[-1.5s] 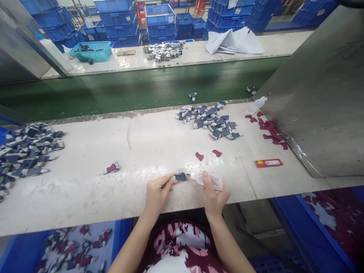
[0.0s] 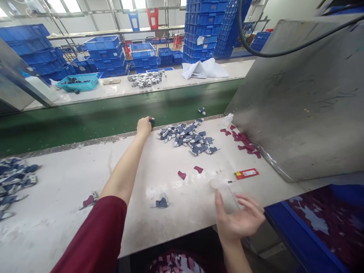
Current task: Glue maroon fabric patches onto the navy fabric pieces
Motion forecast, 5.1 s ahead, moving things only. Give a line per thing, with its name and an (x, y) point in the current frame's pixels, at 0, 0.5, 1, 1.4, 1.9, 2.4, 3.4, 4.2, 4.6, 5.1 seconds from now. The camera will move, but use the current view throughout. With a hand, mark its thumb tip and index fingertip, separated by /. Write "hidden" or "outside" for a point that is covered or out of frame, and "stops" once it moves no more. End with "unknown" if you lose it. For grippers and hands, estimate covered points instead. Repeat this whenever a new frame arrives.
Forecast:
navy and white fabric piece: (160, 202) (160, 202) (163, 201) (163, 202) (162, 205) (165, 214) (164, 212) (161, 214) (161, 215) (168, 204)
navy and white fabric piece: (151, 120) (153, 139) stops
navy and white fabric piece: (202, 111) (202, 111) (202, 111) (202, 111) (202, 111) (202, 111) (202, 111) (202, 111) (202, 111) (116, 129)
maroon fabric patch: (182, 175) (182, 175) (168, 197) (164, 204) (163, 208) (165, 220) hidden (164, 211) (163, 213) hidden
left hand: (152, 124)/(153, 120) (148, 152)/(148, 142) (157, 203)/(160, 199) (160, 209)/(161, 203) (162, 211)/(159, 205) (164, 223)/(160, 214) (161, 223)/(159, 218) (156, 216)/(159, 209) (158, 219)/(162, 213) (123, 135)/(120, 133)
right hand: (210, 191)/(231, 194) (182, 174)/(182, 175) (169, 197)/(171, 198) (166, 203)/(169, 202) (167, 208)/(167, 207) (170, 215)/(163, 211) (165, 213)/(159, 210) (161, 218)/(162, 204) (165, 214)/(156, 217) (167, 204)/(168, 199)

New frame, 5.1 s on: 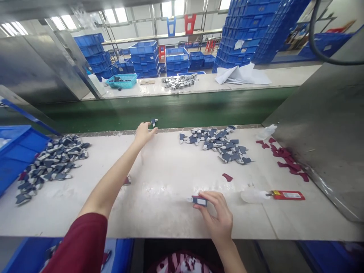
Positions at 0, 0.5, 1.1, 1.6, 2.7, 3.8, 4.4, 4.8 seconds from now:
translucent glue bottle: (254, 196) (254, 196) (254, 196) (254, 196) (254, 196) (217, 209) stops
navy and white fabric piece: (198, 201) (207, 203) (202, 210) (192, 204) (141, 178) stops
navy and white fabric piece: (154, 123) (160, 122) (190, 185) (190, 185) (189, 185) (189, 200) stops
maroon fabric patch: hidden hidden (202, 210) (195, 205) (141, 178) stops
left hand: (157, 129)/(154, 127) (160, 127)/(162, 123) (198, 200)/(202, 202) (195, 209)/(196, 202) (185, 183)/(192, 182) (189, 202)/(189, 199) stops
right hand: (198, 201)/(200, 196) (208, 202)/(206, 199) (201, 212)/(200, 217) (197, 209)/(192, 202) (253, 213)/(247, 205) (210, 206)/(211, 202) stops

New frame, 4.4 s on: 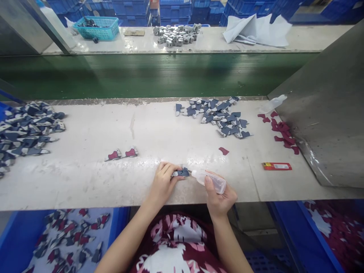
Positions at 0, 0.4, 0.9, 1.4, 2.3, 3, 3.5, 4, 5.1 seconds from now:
translucent glue bottle: (210, 180) (211, 180) (213, 183) (214, 187) (205, 182) (203, 183) (209, 186) (234, 172) (250, 163)
right hand: (205, 178)/(204, 175) (206, 177)/(205, 174) (209, 180)/(208, 177) (209, 182)/(207, 179) (200, 179)/(199, 176) (199, 180)/(198, 177) (206, 181)/(203, 181) (229, 173)/(237, 171) (221, 152)/(217, 151)

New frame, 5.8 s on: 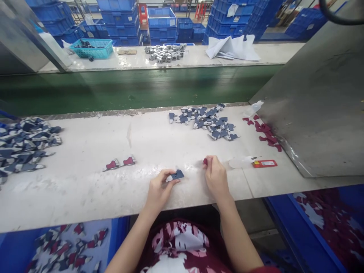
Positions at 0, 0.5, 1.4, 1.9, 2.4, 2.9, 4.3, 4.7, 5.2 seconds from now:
navy and white fabric piece: (176, 175) (177, 177) (178, 178) (185, 184) (187, 187) (188, 186) (184, 187) (181, 182) (169, 180)
maroon fabric patch: (205, 162) (181, 176) (180, 179) (186, 186) (187, 189) (187, 188) (187, 185) (185, 185) (170, 182)
left hand: (177, 179)/(175, 175) (176, 180)/(178, 175) (178, 180)/(179, 178) (184, 186)/(186, 185) (187, 192)/(187, 188) (187, 192)/(187, 187) (189, 189)/(188, 182) (184, 185)/(183, 178) (166, 177)/(169, 178)
right hand: (208, 158)/(202, 163) (181, 179)/(184, 175) (184, 180)/(180, 174) (188, 185)/(183, 181) (190, 188)/(185, 185) (188, 187)/(184, 184) (189, 189)/(186, 190) (188, 188)/(187, 178) (176, 180)/(174, 180)

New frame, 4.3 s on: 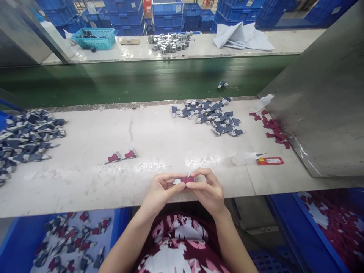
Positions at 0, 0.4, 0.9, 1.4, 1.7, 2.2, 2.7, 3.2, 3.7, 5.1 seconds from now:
translucent glue bottle: (243, 159) (243, 159) (243, 159) (243, 159) (243, 159) (243, 159) (244, 157) (235, 173) (212, 178) (214, 177)
navy and white fabric piece: (184, 181) (182, 177) (170, 175) (137, 164) stops
navy and white fabric piece: (222, 85) (222, 85) (222, 85) (222, 85) (222, 85) (225, 65) (183, 166) (182, 167) (184, 171) (184, 170)
maroon fabric patch: (188, 180) (186, 180) (171, 177) (137, 164) stops
left hand: (189, 184)/(188, 177) (184, 179)/(183, 173) (167, 171)/(169, 172) (142, 124)/(144, 121) (183, 93)/(181, 90) (187, 83)/(183, 84) (172, 160)/(171, 167) (178, 170)/(178, 166) (181, 173)/(182, 170) (181, 173)/(180, 172)
right hand: (189, 184)/(186, 185) (188, 182)/(187, 173) (177, 174)/(175, 174) (236, 171)/(237, 167) (240, 173)/(247, 171) (238, 168)/(245, 167) (226, 159)/(234, 151) (218, 172)/(234, 163) (207, 174)/(204, 170) (210, 172)/(206, 170)

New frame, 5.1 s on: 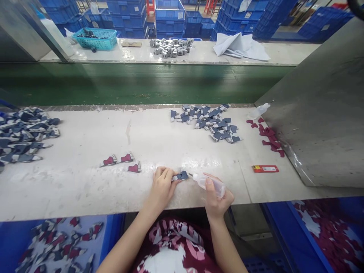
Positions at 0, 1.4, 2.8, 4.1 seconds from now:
translucent glue bottle: (210, 184) (205, 185) (202, 185) (207, 156)
right hand: (207, 179)/(203, 177) (201, 180)/(197, 179) (198, 180)/(194, 179) (200, 161)/(211, 146)

